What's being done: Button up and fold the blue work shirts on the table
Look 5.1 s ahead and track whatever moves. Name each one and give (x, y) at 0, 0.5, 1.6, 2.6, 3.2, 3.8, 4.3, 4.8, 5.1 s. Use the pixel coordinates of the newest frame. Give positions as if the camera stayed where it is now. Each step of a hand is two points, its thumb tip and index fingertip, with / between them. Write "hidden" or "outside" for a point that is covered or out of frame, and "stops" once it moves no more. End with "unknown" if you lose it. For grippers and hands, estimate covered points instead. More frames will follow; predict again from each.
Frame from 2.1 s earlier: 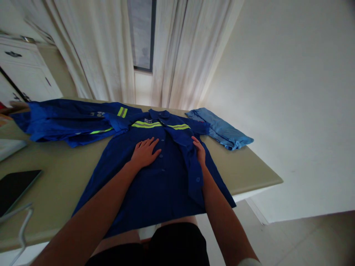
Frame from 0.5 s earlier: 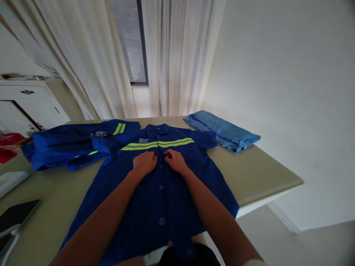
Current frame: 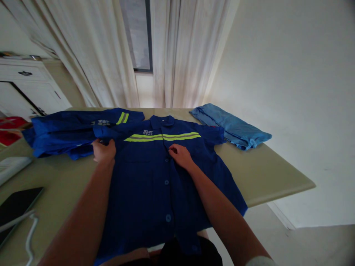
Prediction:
dark blue work shirt with reflective stripes: (165, 171) (166, 171) (161, 204) (163, 191) (164, 193) (166, 196) (166, 197) (164, 196) (161, 181)
right hand: (170, 151)/(168, 150) (170, 150)/(168, 150) (161, 197)/(168, 178) (173, 144)/(182, 134) (182, 144)/(180, 136) (193, 155)/(185, 146) (181, 151)/(177, 150) (180, 151)/(180, 147) (172, 135)/(173, 126)

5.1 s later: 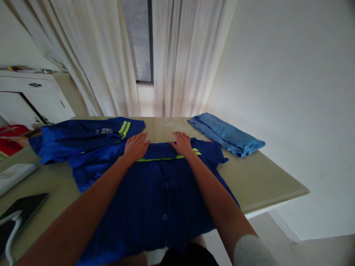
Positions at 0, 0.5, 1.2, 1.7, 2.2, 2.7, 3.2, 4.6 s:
dark blue work shirt with reflective stripes: (160, 188) (160, 190) (164, 194) (163, 194) (165, 196) (165, 197) (163, 196) (159, 195)
left hand: (149, 142)/(147, 134) (153, 153)/(158, 146) (184, 154)/(185, 149) (182, 154)/(181, 146) (182, 157)/(183, 145) (177, 153)/(179, 145) (177, 158)/(178, 146) (175, 169)/(180, 166)
right hand: (171, 142)/(172, 134) (205, 146)/(213, 144) (206, 159)/(197, 153) (206, 173)/(201, 168) (204, 176)/(200, 176) (194, 172)/(196, 169) (189, 146)/(192, 138) (176, 153)/(175, 145)

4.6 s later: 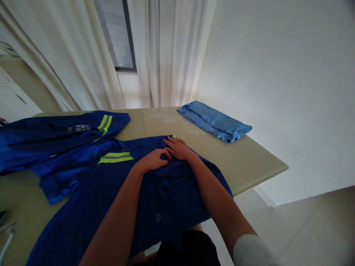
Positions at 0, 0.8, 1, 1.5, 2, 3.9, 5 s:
left hand: (166, 162)/(171, 159) (164, 149)/(163, 141) (170, 148)/(165, 134) (171, 141)/(172, 138) (174, 143)/(173, 142) (168, 151)/(173, 145) (176, 153)/(179, 148)
right hand: (166, 146)/(164, 137) (167, 141)/(165, 135) (172, 133)/(169, 133) (181, 134)/(180, 130) unknown

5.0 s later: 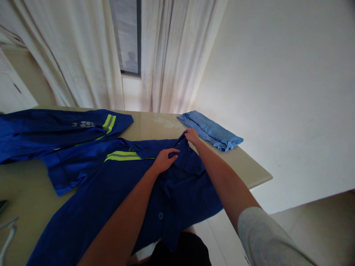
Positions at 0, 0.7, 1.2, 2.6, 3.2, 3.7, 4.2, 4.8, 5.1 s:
dark blue work shirt with reflective stripes: (155, 192) (155, 193) (156, 191) (148, 189) (148, 188) (150, 189) stops
left hand: (176, 156)/(180, 152) (167, 151)/(167, 147) (168, 155)/(171, 146) (145, 151)/(143, 143) (77, 155)/(45, 153) (93, 144)/(88, 137) (124, 154)/(121, 157) (125, 174)/(130, 172) (129, 160)/(128, 158)
right hand: (185, 136)/(182, 134) (182, 153)/(183, 145) (177, 146)/(180, 136) (172, 142)/(177, 138) stops

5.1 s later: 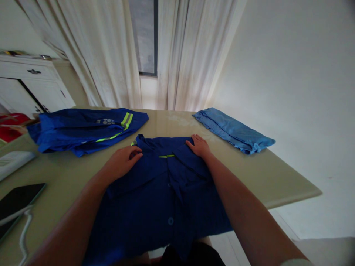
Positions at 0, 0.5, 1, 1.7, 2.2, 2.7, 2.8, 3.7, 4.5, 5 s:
dark blue work shirt with reflective stripes: (163, 188) (160, 185) (157, 186) (157, 185) (158, 175) (160, 181) (160, 180) (159, 183) (160, 191) (163, 174)
left hand: (141, 156)/(141, 154) (144, 140)/(143, 137) (133, 135)/(133, 135) (143, 141)/(137, 142) unknown
right hand: (186, 140)/(191, 135) (185, 140)/(190, 135) (186, 140)/(190, 135) (192, 137)/(198, 133) (191, 114)/(194, 111) (188, 156)/(188, 151) (193, 153)/(191, 152) (230, 235)/(229, 222) (174, 222)/(181, 211) (168, 152)/(172, 154)

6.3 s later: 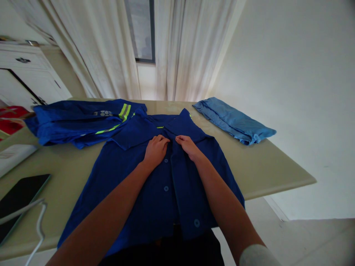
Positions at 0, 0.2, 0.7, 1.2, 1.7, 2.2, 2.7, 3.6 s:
right hand: (173, 139)/(174, 142) (172, 141)/(173, 140) (172, 141)/(174, 139) (179, 144)/(176, 140) (177, 139)/(175, 136) (168, 142)/(168, 140) stops

